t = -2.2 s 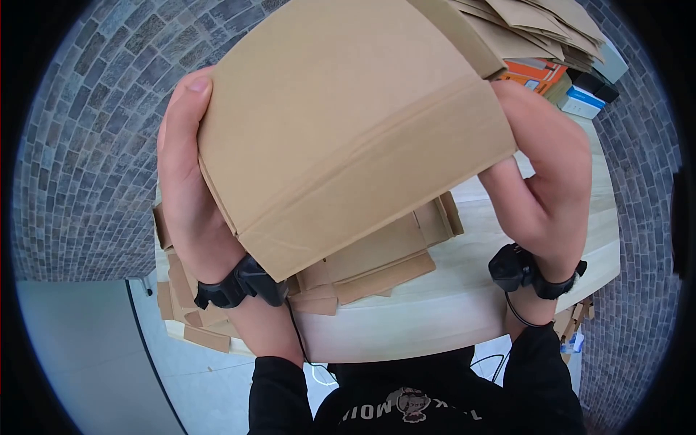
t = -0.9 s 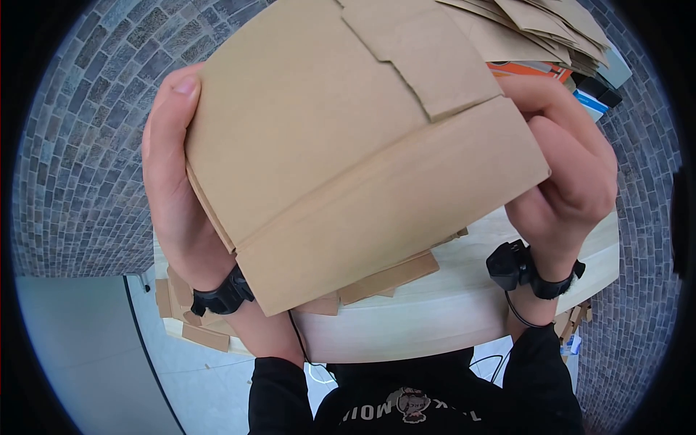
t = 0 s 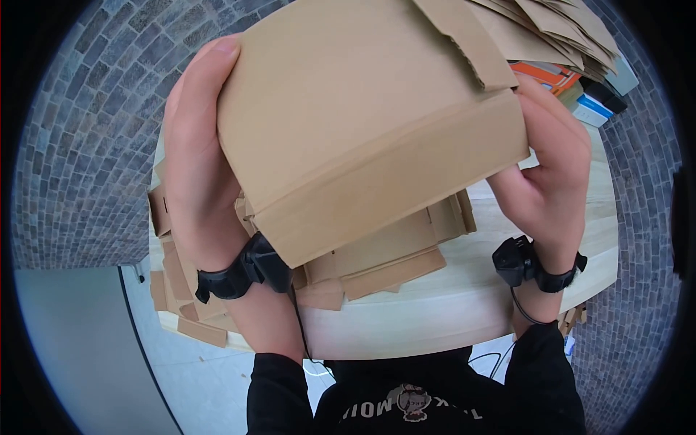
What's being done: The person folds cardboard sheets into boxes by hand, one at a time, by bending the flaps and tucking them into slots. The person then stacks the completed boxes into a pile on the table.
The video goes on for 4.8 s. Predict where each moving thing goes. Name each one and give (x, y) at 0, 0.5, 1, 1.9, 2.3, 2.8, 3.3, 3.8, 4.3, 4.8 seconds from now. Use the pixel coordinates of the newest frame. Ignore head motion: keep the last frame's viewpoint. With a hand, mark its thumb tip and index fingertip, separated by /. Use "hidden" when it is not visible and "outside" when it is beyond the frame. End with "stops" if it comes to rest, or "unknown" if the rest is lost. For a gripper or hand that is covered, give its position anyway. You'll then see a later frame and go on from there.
brown cardboard folding box: (370, 125) (324, 132) (369, 127) (378, 115) (370, 118) (360, 104) (339, 91) (351, 96) (346, 91) (355, 77)
left hand: (221, 50)/(263, 42) (223, 58)/(248, 65) (236, 62)/(265, 69) (218, 60)/(254, 58) (204, 59)/(241, 54) (189, 57)/(231, 51) (168, 61)/(204, 61) (152, 51)/(209, 26) (158, 59)/(207, 35) (133, 55)/(186, 20)
right hand: (494, 140)/(488, 100) (445, 150)/(441, 126) (504, 127)/(504, 116) (514, 110)/(533, 110) (510, 176)/(549, 90) (501, 177)/(529, 92) (569, 137)/(518, 98) (553, 99)/(541, 98) (560, 94)/(536, 92) (560, 72)/(517, 53)

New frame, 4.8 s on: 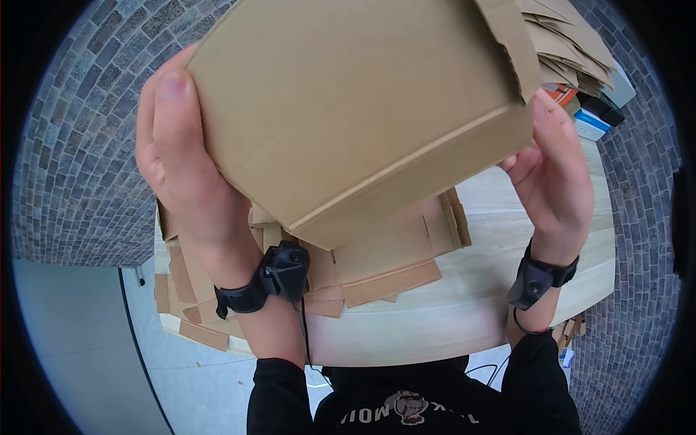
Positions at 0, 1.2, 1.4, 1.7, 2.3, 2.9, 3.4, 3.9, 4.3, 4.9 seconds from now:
brown cardboard folding box: (357, 111) (355, 114) (346, 114) (358, 109) (366, 118) (382, 121) (364, 96) (356, 102) (363, 106) (353, 110)
left hand: (166, 76)/(210, 45) (179, 86)/(221, 58) (164, 91)/(209, 58) (175, 84)/(219, 56) (203, 73)/(246, 59) (233, 75)/(274, 70) (226, 65)/(264, 58) (195, 68)/(236, 55) (202, 66)/(242, 54) (185, 70)/(227, 52)
right hand: (540, 97)/(501, 81) (507, 105)/(467, 100) (501, 111)/(451, 104) (506, 103)/(459, 91) (527, 115)/(512, 88) (520, 156)/(520, 95) (485, 116)/(490, 60) (495, 111)/(490, 79) (508, 106)/(499, 82) (503, 102)/(492, 82)

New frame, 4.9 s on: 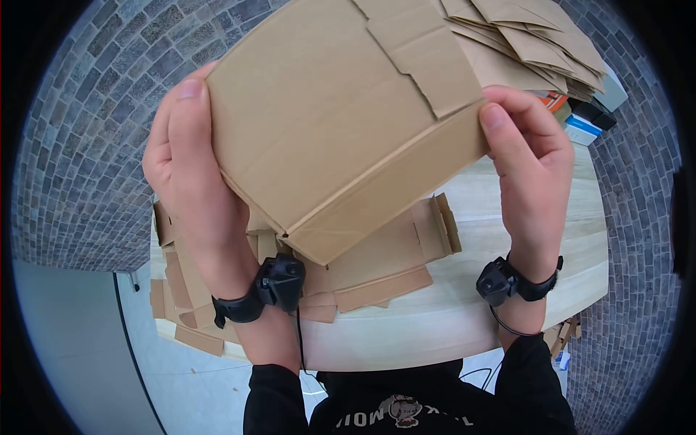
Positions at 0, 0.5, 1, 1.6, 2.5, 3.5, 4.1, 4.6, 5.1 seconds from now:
brown cardboard folding box: (343, 125) (359, 130) (354, 132) (346, 119) (443, 126) (454, 109) (465, 108) (473, 107) (472, 117)
left hand: (186, 85)/(225, 67) (199, 82)/(241, 64) (196, 90)/(241, 71) (209, 81)/(238, 55) (330, 88)/(340, 76) (428, 126)/(353, 33) (395, 108)/(377, 31) (397, 118)/(377, 37) (392, 139)/(390, 31)
right hand: (486, 114)/(477, 95) (507, 113)/(496, 97) (524, 131)/(509, 92) (504, 110)/(505, 84) (574, 112)/(606, 68) (561, 94)/(521, 81) (575, 97)/(530, 86) (582, 100)/(537, 86) (579, 99)/(531, 89)

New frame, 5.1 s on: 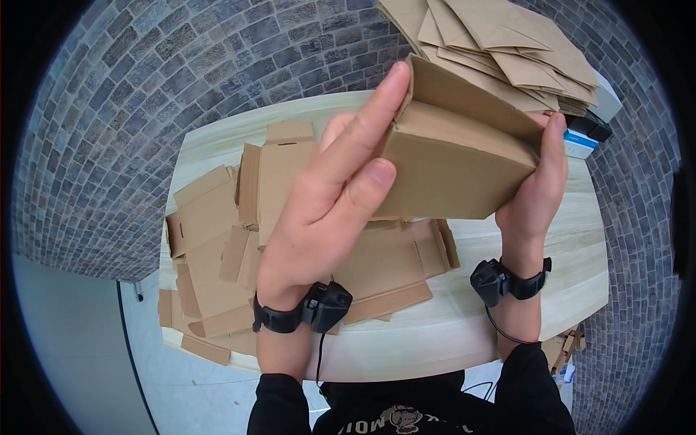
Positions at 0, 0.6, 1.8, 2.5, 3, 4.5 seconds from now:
brown cardboard folding box: (459, 147) (449, 151) (448, 167) (446, 175) (457, 178) (425, 155)
left hand: (389, 171)/(388, 77) (378, 186)/(382, 75) (358, 132)/(366, 75) (357, 144)/(379, 94) (424, 213)/(396, 99) (384, 207)/(318, 61)
right hand: (561, 120)/(516, 114) (557, 119)/(508, 122) (565, 135)/(522, 143) (560, 124)/(519, 132) (558, 124)/(518, 123) (545, 128)/(515, 107)

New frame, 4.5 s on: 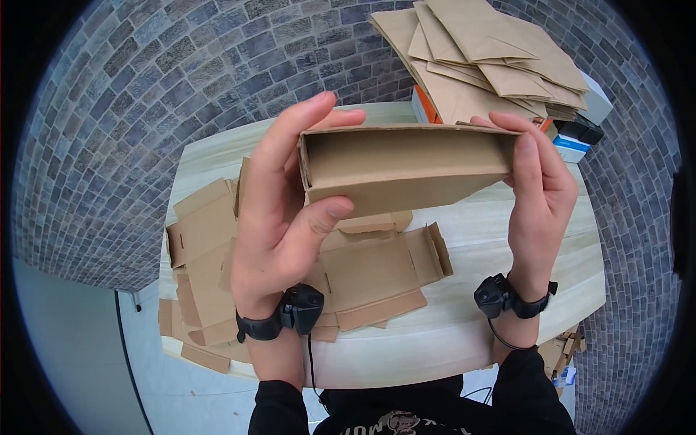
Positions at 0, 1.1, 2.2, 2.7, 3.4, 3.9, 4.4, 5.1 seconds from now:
brown cardboard folding box: (408, 169) (405, 211) (209, 165) (213, 161) (215, 160) (187, 113) (351, 145) (447, 132)
left hand: (370, 216)/(310, 85) (351, 232)/(345, 163) (193, 200)/(186, 174) (203, 188)/(193, 173) (188, 163)/(193, 144) unknown
right hand: (524, 136)/(496, 118) (476, 195)/(461, 156) (480, 205)/(468, 172) (478, 208)/(470, 176) (479, 201)/(468, 174) (451, 172)/(438, 135) (445, 245)/(420, 159) (532, 172)/(528, 92)

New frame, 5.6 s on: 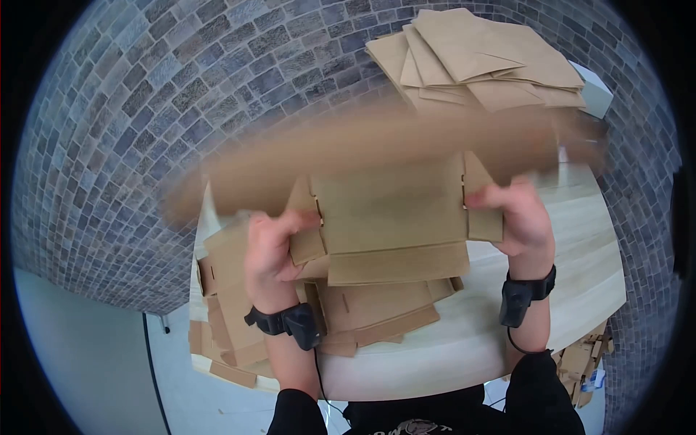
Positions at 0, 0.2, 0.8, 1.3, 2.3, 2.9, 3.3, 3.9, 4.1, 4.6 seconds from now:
brown cardboard folding box: (389, 196) (383, 219) (402, 216) (381, 197) (406, 171) (418, 173) (398, 161) (395, 159) (395, 161) (393, 175)
left hand: (308, 215)/(299, 164) (299, 208)/(300, 157) (299, 176)/(327, 147) (312, 174)/(331, 147) (343, 189)/(316, 127) (344, 192)/(322, 128) (337, 197)/(299, 129) (334, 194)/(296, 132) (334, 194)/(292, 126) (327, 197)/(308, 140)
right hand: (478, 204)/(454, 139) (477, 200)/(445, 140) (484, 173)/(459, 124) (513, 203)/(437, 120) (476, 150)/(459, 128) (503, 152)/(509, 103) (493, 167)/(506, 98) (475, 170)/(494, 102) (477, 166)/(493, 102) (481, 169)/(490, 110)

